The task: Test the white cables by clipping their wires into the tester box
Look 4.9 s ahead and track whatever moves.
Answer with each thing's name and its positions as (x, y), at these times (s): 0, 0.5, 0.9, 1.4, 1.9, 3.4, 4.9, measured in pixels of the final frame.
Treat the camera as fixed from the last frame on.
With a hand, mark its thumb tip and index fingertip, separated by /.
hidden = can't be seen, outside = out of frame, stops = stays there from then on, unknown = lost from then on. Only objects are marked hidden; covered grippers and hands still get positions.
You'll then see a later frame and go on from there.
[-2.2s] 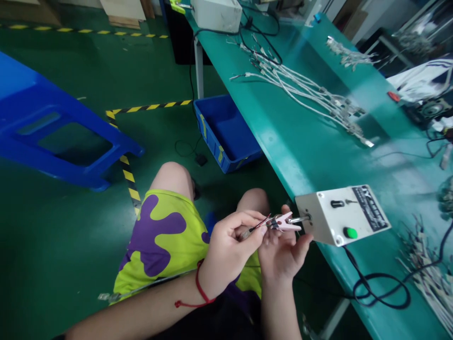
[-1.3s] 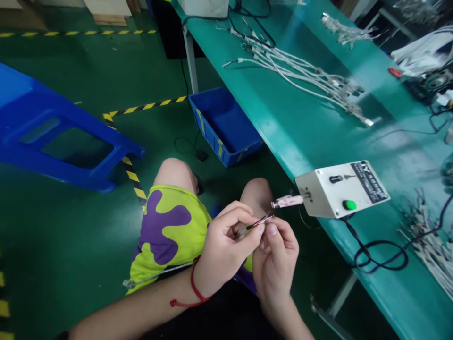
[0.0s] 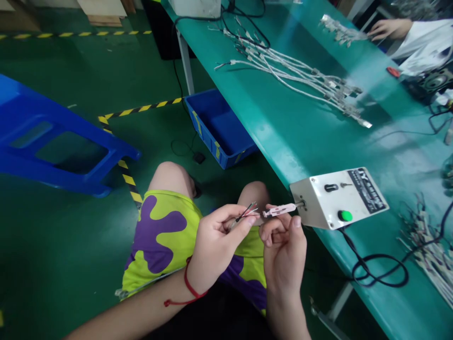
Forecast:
white cable with exposed wires: (234, 223) (236, 220) (239, 221) (240, 221) (241, 222) (240, 223) (240, 248)
left hand: (254, 216)/(254, 215) (257, 214)/(256, 213) (259, 216)/(256, 215) (259, 214)/(258, 215) (261, 215)/(259, 217) (260, 217)/(257, 220) (263, 250)/(264, 248)
right hand: (296, 215)/(271, 213) (293, 210)/(280, 205) (291, 209)/(283, 200) (292, 209)/(283, 199) (292, 211)/(282, 197) (269, 220)/(262, 220) (265, 250)/(272, 242)

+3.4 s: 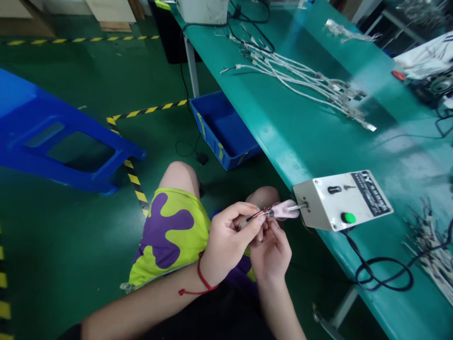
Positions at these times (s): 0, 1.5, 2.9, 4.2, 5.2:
white cable with exposed wires: (244, 223) (243, 248) (238, 220) (245, 224) (246, 226)
left hand: (264, 217)/(261, 220) (266, 249)/(267, 248) (259, 215)/(256, 214) (264, 221)/(260, 222) (262, 224)/(262, 223)
right hand: (273, 221)/(265, 220) (268, 250)/(275, 243) (301, 208)/(279, 201) (294, 215)/(283, 205) (297, 229)/(280, 216)

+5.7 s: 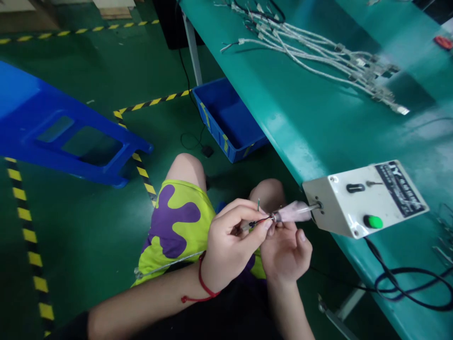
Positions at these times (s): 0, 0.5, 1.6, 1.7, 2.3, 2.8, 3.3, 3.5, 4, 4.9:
white cable with exposed wires: (248, 227) (241, 233) (230, 251) (229, 251) (231, 250) (231, 233) (237, 225) (241, 225) (243, 222) (244, 226)
left hand: (266, 224)/(266, 224) (261, 231)/(259, 231) (259, 249)/(268, 254) (258, 249)/(267, 254) (258, 247)/(263, 250) (259, 231)/(259, 228) (263, 223)/(264, 223) (266, 223)/(266, 223) stops
right hand: (301, 229)/(282, 220) (265, 229)/(263, 225) (268, 237)/(268, 233) (269, 238)/(268, 235) (266, 255)/(273, 248) (304, 224)/(278, 227) (308, 212)/(293, 200) (307, 213)/(296, 203) (305, 214)/(296, 201) (296, 222)/(282, 220)

